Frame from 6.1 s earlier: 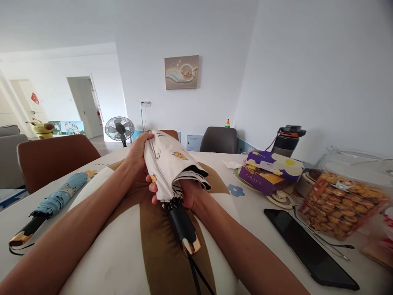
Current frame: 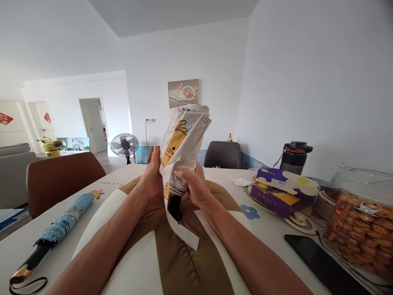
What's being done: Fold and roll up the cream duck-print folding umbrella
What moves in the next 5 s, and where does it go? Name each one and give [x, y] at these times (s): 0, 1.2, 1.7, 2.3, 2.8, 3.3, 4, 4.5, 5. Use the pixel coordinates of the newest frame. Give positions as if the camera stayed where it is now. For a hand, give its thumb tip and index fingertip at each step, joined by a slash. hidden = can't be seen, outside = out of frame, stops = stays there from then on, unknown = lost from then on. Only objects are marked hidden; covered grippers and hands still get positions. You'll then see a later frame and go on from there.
cream duck-print folding umbrella: [181, 156] [175, 157] [193, 158] [195, 155] [198, 155] [194, 153] [174, 157] [174, 160] [172, 156]
left hand: [158, 146]/[176, 150] [161, 152]/[162, 146] [180, 182]/[187, 170] [190, 203]/[194, 199] [186, 199]/[184, 200] [160, 165]/[167, 165] [161, 175]/[165, 161] [158, 171]/[163, 166] [144, 160]/[142, 153]
right hand: [175, 169]/[174, 161] [172, 167]/[175, 152] [188, 167]/[187, 164] [186, 165]/[189, 157] [183, 168]/[188, 162] [180, 172]/[183, 168] [165, 191]/[166, 179] [162, 190]/[161, 173] [160, 180]/[162, 173]

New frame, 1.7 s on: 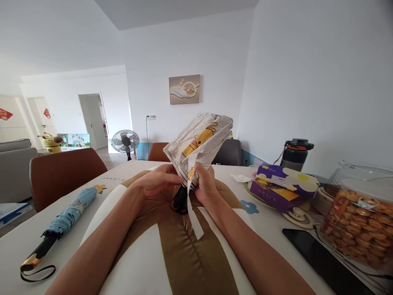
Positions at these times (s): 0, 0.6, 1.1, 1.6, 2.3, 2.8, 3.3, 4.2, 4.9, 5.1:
cream duck-print folding umbrella: [195, 154] [198, 152] [200, 151] [197, 149] [178, 153] [177, 156] [175, 152] [169, 150] stops
left hand: [183, 177]/[190, 165] [193, 197]/[196, 194] [189, 194]/[186, 195] [164, 160]/[170, 161] [165, 170]/[169, 157] [162, 166]/[166, 161] [147, 156]/[145, 149] [180, 152]/[177, 146] [183, 157]/[181, 156] [184, 148]/[179, 145]
right hand: [191, 163]/[190, 160] [189, 161]/[191, 153] [185, 164]/[191, 158] [183, 167]/[185, 164] [169, 185]/[170, 175] [165, 184]/[165, 168] [164, 175]/[165, 169] unknown

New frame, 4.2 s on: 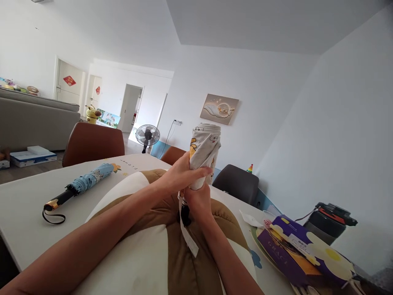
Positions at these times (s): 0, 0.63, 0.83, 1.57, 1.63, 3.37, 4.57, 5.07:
cream duck-print folding umbrella: [200, 162] [200, 165] [199, 164] [190, 166] [189, 166] [185, 168] [181, 175] [181, 176]
left hand: [211, 169]/[208, 161] [213, 174]/[210, 172] [215, 167]/[210, 161] [202, 158]/[200, 163] [201, 158]/[200, 163] [177, 125]/[187, 141] [175, 125]/[185, 135] [175, 126]/[185, 136]

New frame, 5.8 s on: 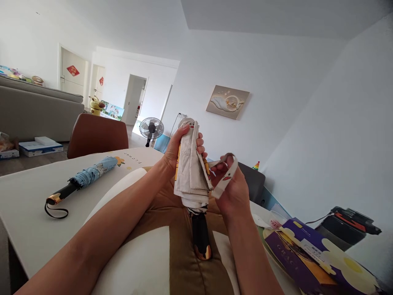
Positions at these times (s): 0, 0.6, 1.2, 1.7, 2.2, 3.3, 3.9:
cream duck-print folding umbrella: [192, 178] [192, 178] [190, 175] [191, 166] [188, 161] [204, 170] [201, 172]
left hand: [189, 124]/[198, 135] [190, 125]/[198, 136] [188, 126]/[195, 136] [190, 122]/[191, 131] [187, 117]/[189, 121] [203, 131]/[208, 134] [211, 138]/[209, 140]
right hand: [226, 154]/[223, 162] [214, 149]/[211, 157] [210, 158]/[210, 151] [198, 166]/[200, 147] [196, 166]/[191, 148] [209, 156]/[205, 157] [215, 160]/[207, 169]

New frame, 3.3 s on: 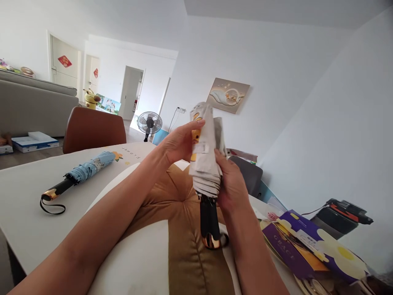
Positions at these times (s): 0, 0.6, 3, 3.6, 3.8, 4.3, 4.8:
cream duck-print folding umbrella: [206, 164] [202, 166] [197, 177] [202, 181] [198, 182] [203, 182] [196, 163]
left hand: [204, 122]/[209, 126] [213, 130]/[211, 133] unknown
right hand: [211, 149]/[206, 150] [217, 153]/[208, 163] [203, 158]/[189, 161] [209, 151]/[186, 161] [203, 153]/[181, 162] [207, 154]/[190, 163] [208, 154]/[193, 158]

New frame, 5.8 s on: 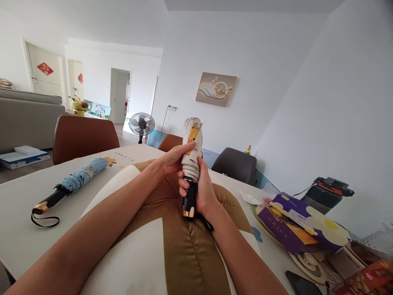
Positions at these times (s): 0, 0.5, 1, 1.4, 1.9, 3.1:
cream duck-print folding umbrella: [192, 159] [186, 162] [183, 164] [192, 168] [194, 169] [207, 176]
left hand: [195, 141]/[200, 152] [187, 144]/[190, 149] [187, 148]/[189, 150] [206, 158]/[202, 159] [209, 167]/[206, 163] [215, 176]/[204, 165]
right hand: [197, 156]/[183, 165] [191, 158]/[184, 163] [187, 162]/[188, 165] [207, 155]/[202, 162] [211, 161]/[211, 163] [217, 159]/[214, 159]

